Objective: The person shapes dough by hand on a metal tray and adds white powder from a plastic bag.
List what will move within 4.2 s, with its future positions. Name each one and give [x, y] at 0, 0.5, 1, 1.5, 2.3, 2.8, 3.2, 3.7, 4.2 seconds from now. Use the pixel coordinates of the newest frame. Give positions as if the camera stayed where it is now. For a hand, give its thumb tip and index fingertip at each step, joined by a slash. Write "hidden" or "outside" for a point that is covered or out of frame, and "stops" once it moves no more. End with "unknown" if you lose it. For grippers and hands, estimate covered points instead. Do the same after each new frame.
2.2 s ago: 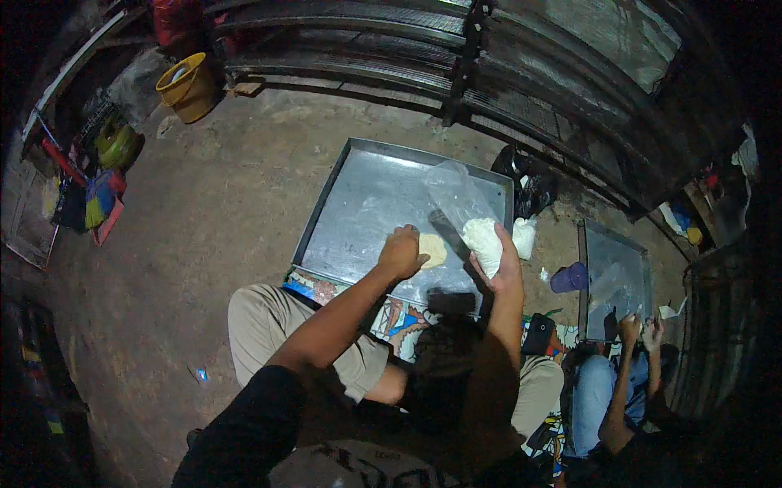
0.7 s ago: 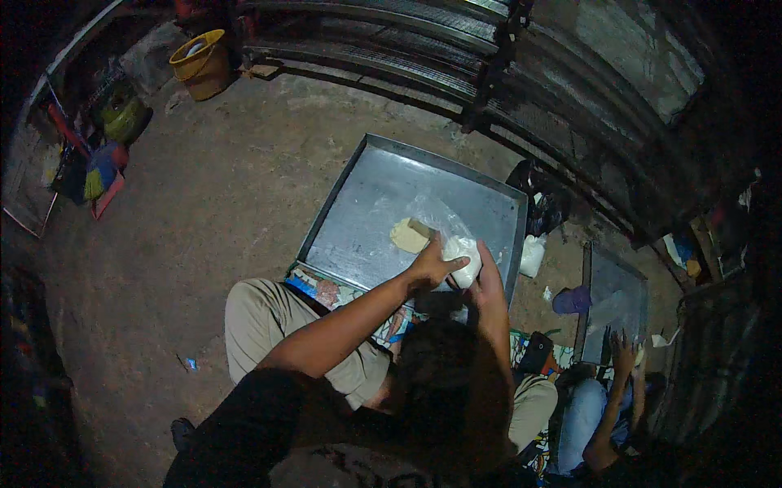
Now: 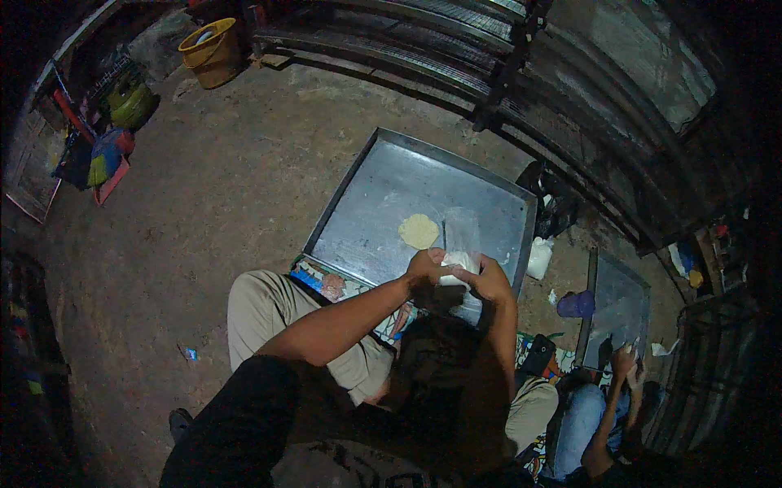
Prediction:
clear plastic bag of white powder: [459, 262] [450, 261] [444, 260] [446, 259] [464, 267] [467, 277] [464, 278] [469, 289] [478, 294]
flat round piece of dough: [418, 231] [418, 231] [418, 231] [418, 231] [422, 232] [413, 232] [402, 229] [402, 231] [410, 230]
left hand: [458, 268]/[454, 261] [446, 258]/[449, 256] [438, 255]/[434, 256] [444, 259]/[444, 259] [412, 237]/[409, 224] [399, 233]/[394, 223] [425, 242]/[417, 244] [456, 256]/[449, 270] [429, 245]/[416, 244]
right hand: [456, 270]/[461, 262] [454, 261]/[452, 263] [451, 254]/[451, 249] [446, 259]/[448, 250] [458, 268]/[451, 266] [462, 265]/[455, 267] [463, 263]/[457, 269] [462, 264]/[458, 275] [466, 273]/[467, 277]

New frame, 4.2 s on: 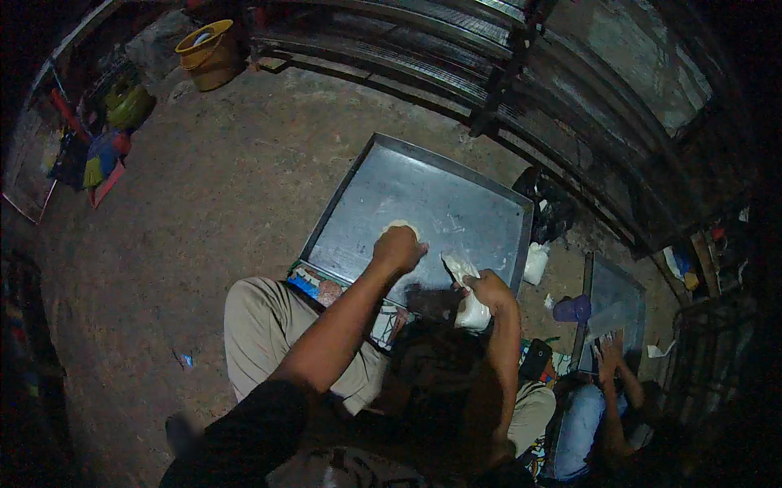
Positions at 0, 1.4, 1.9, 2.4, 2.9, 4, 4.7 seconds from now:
flat round piece of dough: [398, 235] [366, 226] stops
left hand: [419, 249]/[405, 249] [413, 238]/[411, 235] [452, 257]/[450, 281] [465, 284]/[467, 299] [464, 298]/[473, 291] [465, 320]/[483, 296] [464, 322]/[481, 303]
right hand: [457, 276]/[457, 280] [463, 259]/[458, 272] [464, 253]/[458, 263] [458, 257]/[462, 273] [471, 236]/[461, 256] [467, 260]/[474, 263] [472, 258]/[480, 264]

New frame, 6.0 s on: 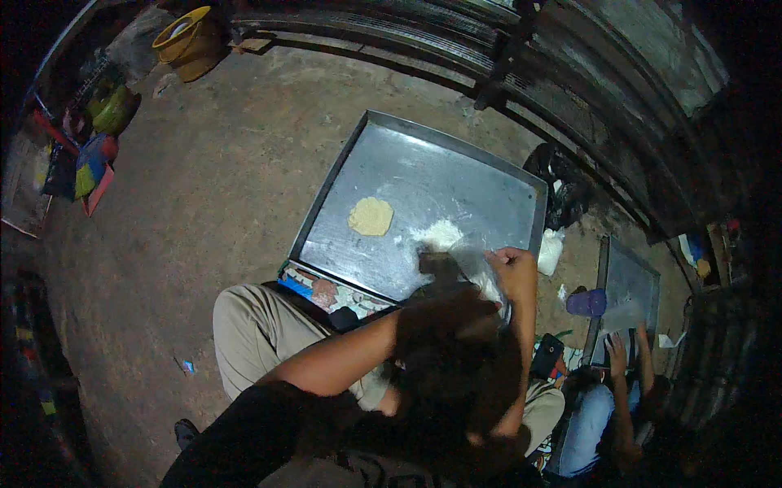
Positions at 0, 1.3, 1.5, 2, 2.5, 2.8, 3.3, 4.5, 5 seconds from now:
clear plastic bag of white powder: [485, 283] [493, 295] [495, 292] [498, 299] [499, 299] [503, 303] [499, 292] [499, 288] [501, 279]
left hand: [475, 333]/[498, 309] [492, 317]/[497, 316] [490, 290]/[497, 302] [479, 283]/[470, 283] [479, 267]/[468, 277] [463, 248]/[464, 251] [454, 258]/[465, 239] [456, 243]/[454, 239] [402, 231]/[394, 215]
right hand: [493, 253]/[501, 261] [492, 271]/[495, 277] [490, 268]/[490, 276] [488, 280]/[485, 285] [480, 286]/[488, 283] [485, 279]/[485, 280] [489, 258]/[476, 274] [492, 249]/[477, 268] [501, 242]/[488, 255]

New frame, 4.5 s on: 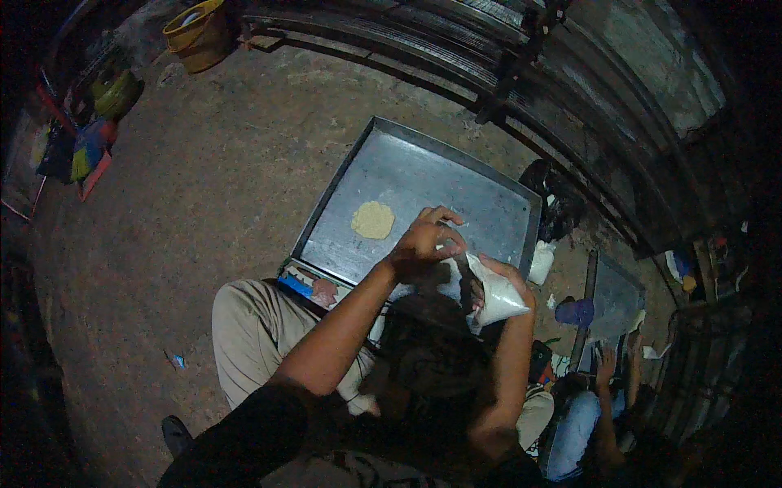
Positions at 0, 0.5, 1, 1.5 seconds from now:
clear plastic bag of white powder: [495, 294] [497, 285] [481, 267] [524, 225]
left hand: [456, 250]/[453, 245] [401, 235]/[395, 220] [407, 232]/[401, 220] [441, 275]/[434, 233]
right hand: [490, 257]/[475, 273] [498, 250]/[484, 263] [489, 254]/[492, 262] [549, 202]/[549, 214]

